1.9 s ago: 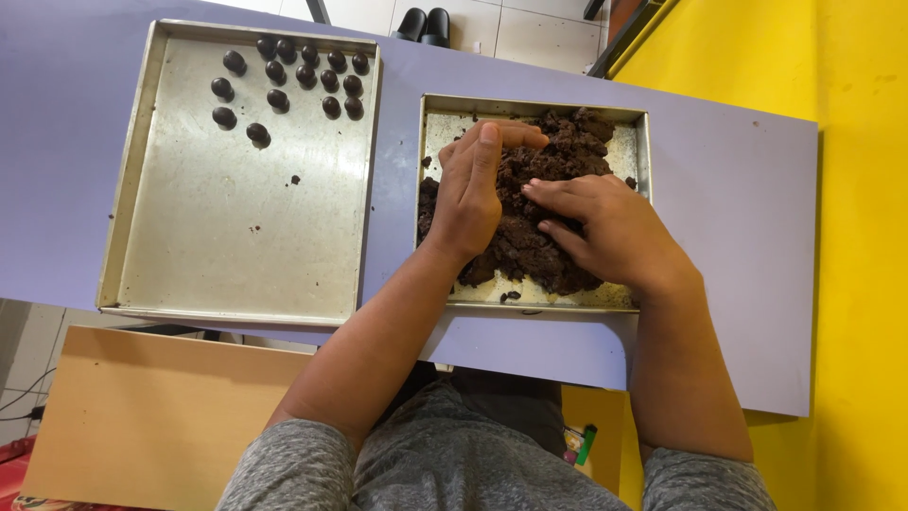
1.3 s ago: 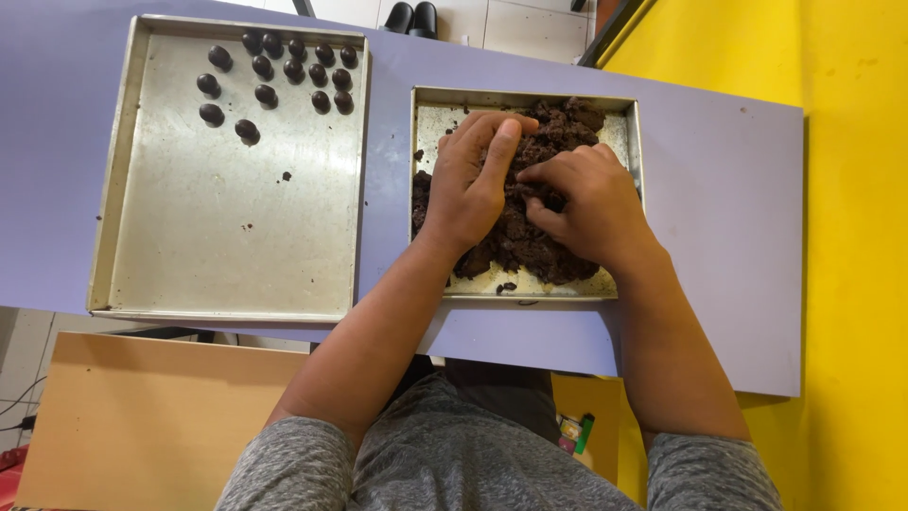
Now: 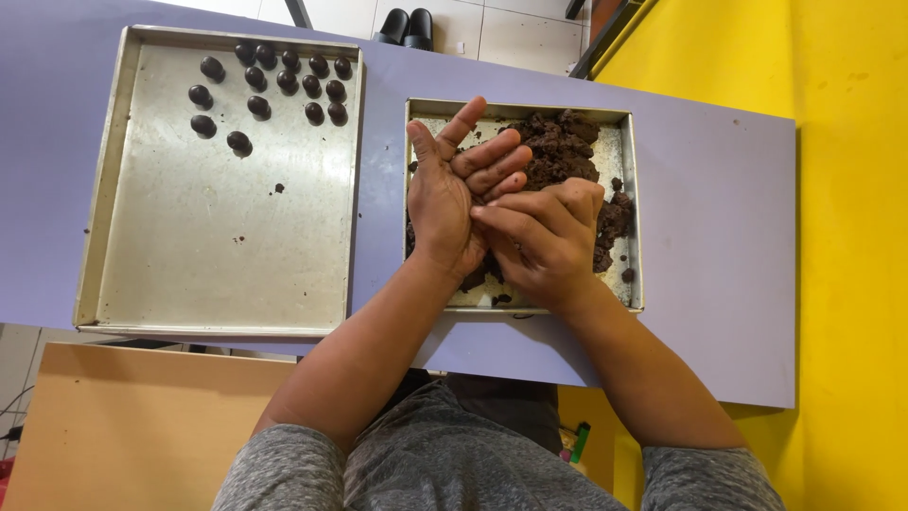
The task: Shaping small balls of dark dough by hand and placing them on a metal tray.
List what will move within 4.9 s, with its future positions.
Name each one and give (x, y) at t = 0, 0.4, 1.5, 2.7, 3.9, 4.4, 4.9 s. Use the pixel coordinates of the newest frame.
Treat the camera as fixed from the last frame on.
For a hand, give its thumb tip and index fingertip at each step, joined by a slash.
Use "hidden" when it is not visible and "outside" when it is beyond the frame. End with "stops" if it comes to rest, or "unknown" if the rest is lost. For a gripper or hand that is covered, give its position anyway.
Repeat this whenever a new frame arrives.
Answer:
left hand: (405, 130)/(482, 107) (377, 125)/(463, 80) (393, 126)/(494, 97) (350, 133)/(439, 78) (358, 127)/(457, 63) (406, 127)/(523, 90) (383, 124)/(472, 73)
right hand: (481, 211)/(470, 206) (473, 223)/(463, 196) (476, 215)/(468, 200) (473, 237)/(460, 209) (461, 291)/(442, 221) (474, 267)/(467, 183) (479, 276)/(460, 214)

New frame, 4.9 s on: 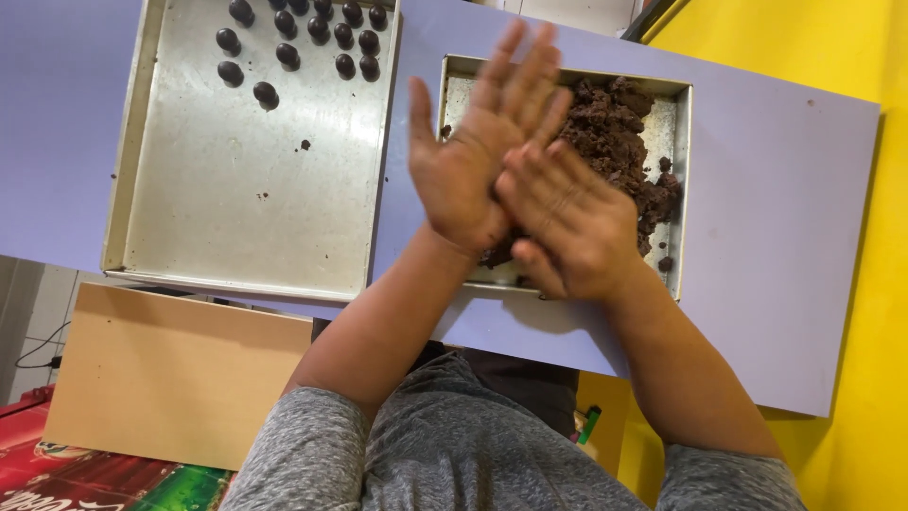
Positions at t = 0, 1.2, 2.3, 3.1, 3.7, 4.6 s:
hand-rolled dark dough ball: hidden (486, 199) (502, 177) (487, 187) (490, 177) (495, 163)
left hand: (419, 82)/(521, 27) (408, 85)/(518, 28) (402, 90)/(512, 27) (408, 75)/(512, 25) (432, 81)/(553, 42) (391, 74)/(505, 11)
right hand: (511, 255)/(496, 187) (501, 270)/(484, 212) (517, 238)/(506, 171) (508, 267)/(485, 208) (493, 255)/(486, 180) (503, 216)/(503, 153)

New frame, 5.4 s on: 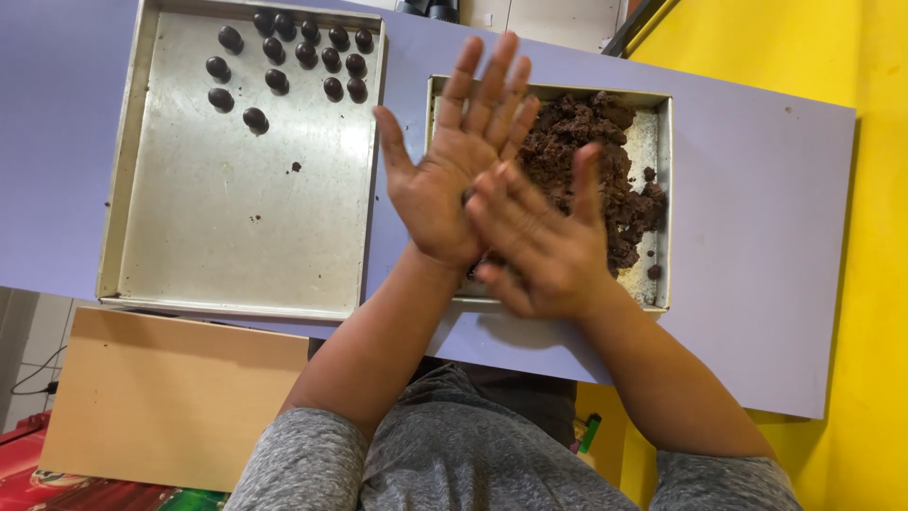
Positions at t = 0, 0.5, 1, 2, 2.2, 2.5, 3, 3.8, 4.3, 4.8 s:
hand-rolled dark dough ball: (468, 199) (480, 177) (486, 209) (516, 225) (512, 225) (504, 229) (300, 97) (306, 86) stops
left hand: (380, 111)/(483, 44) (347, 113)/(445, 39) (380, 123)/(494, 60) (504, 235)/(510, 211) (502, 238)/(507, 220) (498, 242)/(504, 213) (300, 114)/(295, 90) (311, 97)/(299, 63) (273, 85)/(258, 64) (287, 54)/(280, 48)
right hand: (479, 272)/(470, 206) (496, 243)/(492, 171) (497, 220)/(493, 212) (520, 231)/(544, 206) (517, 231)/(538, 205) (509, 235)/(529, 211) (509, 237)/(524, 213) (519, 236)/(518, 221) (518, 237)/(517, 222) (519, 233)/(510, 221)

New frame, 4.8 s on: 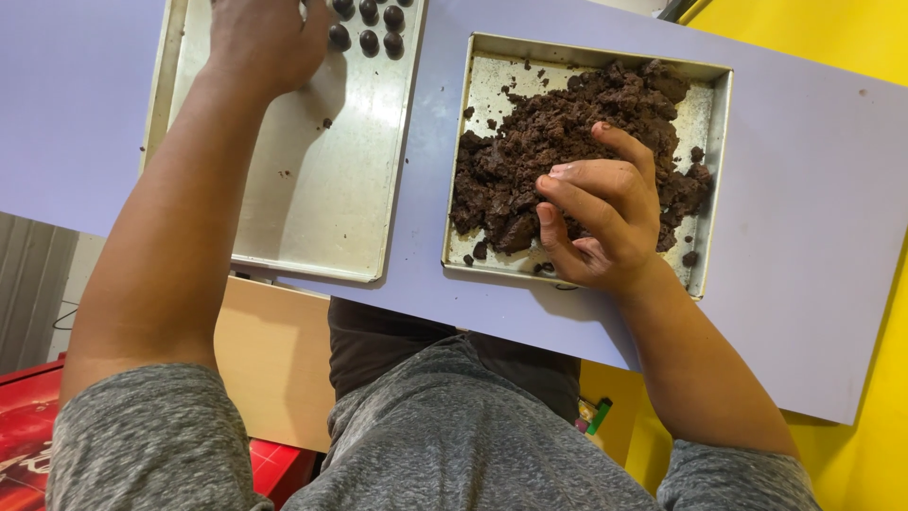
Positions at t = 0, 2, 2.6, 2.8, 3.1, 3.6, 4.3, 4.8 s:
dark dough ball: (253, 49) (253, 49) (253, 49) (253, 49) (253, 49) (253, 49) (252, 50) (307, 51)
left hand: outside (243, 6)/(250, 61) (262, 9)/(253, 47) (261, 9)/(253, 39) (250, 8)/(242, 34) (259, 35)/(269, 16) (248, 56)/(253, 35) (323, 63)/(316, 48)
right hand: (552, 201)/(545, 187) (546, 200)/(526, 195) (542, 201)/(521, 198) (539, 199)/(521, 199) (540, 200)/(520, 198) (539, 201)/(517, 200) (538, 202)/(516, 203) (534, 202)/(509, 203)

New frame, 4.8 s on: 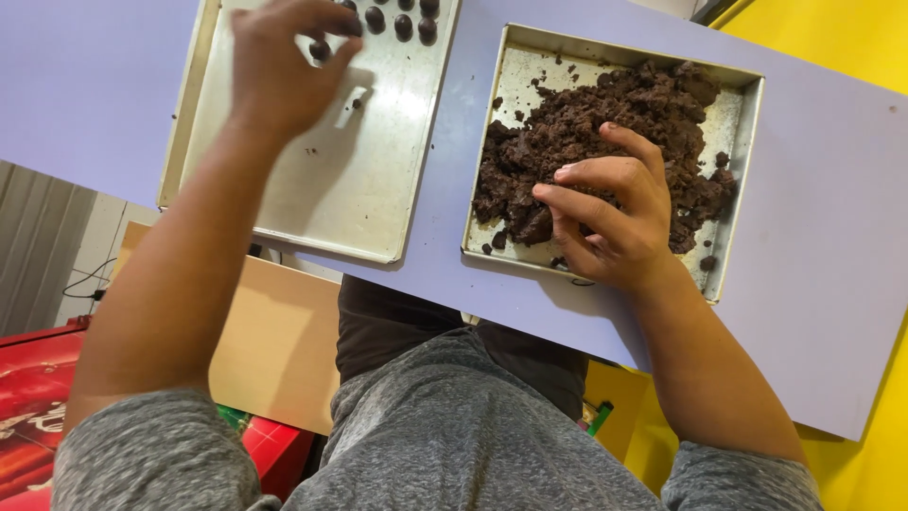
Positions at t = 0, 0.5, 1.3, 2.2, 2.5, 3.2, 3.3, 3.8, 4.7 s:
dark dough ball: (349, 27) (420, 51) (421, 59) stops
dark dough ball: (319, 50) (320, 51) (322, 54) hidden hidden (392, 47) (394, 46) (390, 52) (390, 52)
left hand: (359, 43)/(353, 27) (421, 59)/(418, 46) (337, 60)/(328, 42) (387, 76)/(400, 28) (329, 72)/(328, 51) (388, 59)/(393, 23) (392, 58)/(397, 19) (292, 22)/(280, 3) (677, 163)/(684, 153)
right hand: (563, 191)/(540, 189) (572, 196)/(543, 195) (570, 198)/(540, 198) (571, 198)/(543, 204) (567, 200)/(539, 204) (570, 203)/(540, 206) (569, 204)/(540, 206) (565, 205)/(538, 206) (647, 179)/(631, 162)

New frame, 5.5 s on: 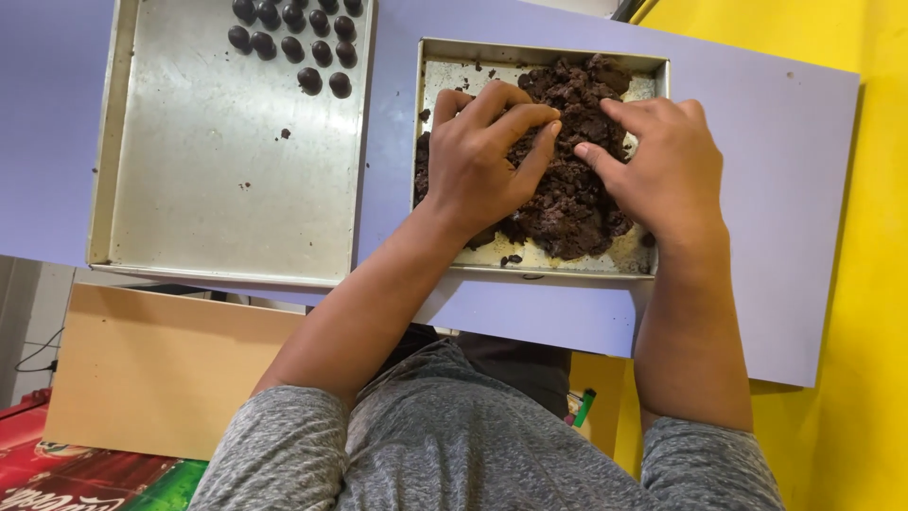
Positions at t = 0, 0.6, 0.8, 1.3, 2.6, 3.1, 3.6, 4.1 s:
small lump of dark dough: hidden (619, 131) (613, 132) (577, 121) (562, 104) (560, 97) (523, 126) (487, 155)
left hand: (558, 120)/(555, 114) (566, 128)/(565, 118) (564, 125)/(562, 116) (535, 96)/(546, 62) (555, 109)/(562, 91) (537, 87)/(561, 74) (422, 47)/(528, 24) (413, 45)/(522, 17)
right hand: (579, 143)/(604, 102) (600, 132)/(611, 124) (603, 137)/(609, 127) (552, 128)/(576, 113) (557, 110)/(562, 102) (572, 107)/(578, 90) (493, 181)/(466, 138) (500, 157)/(486, 137)

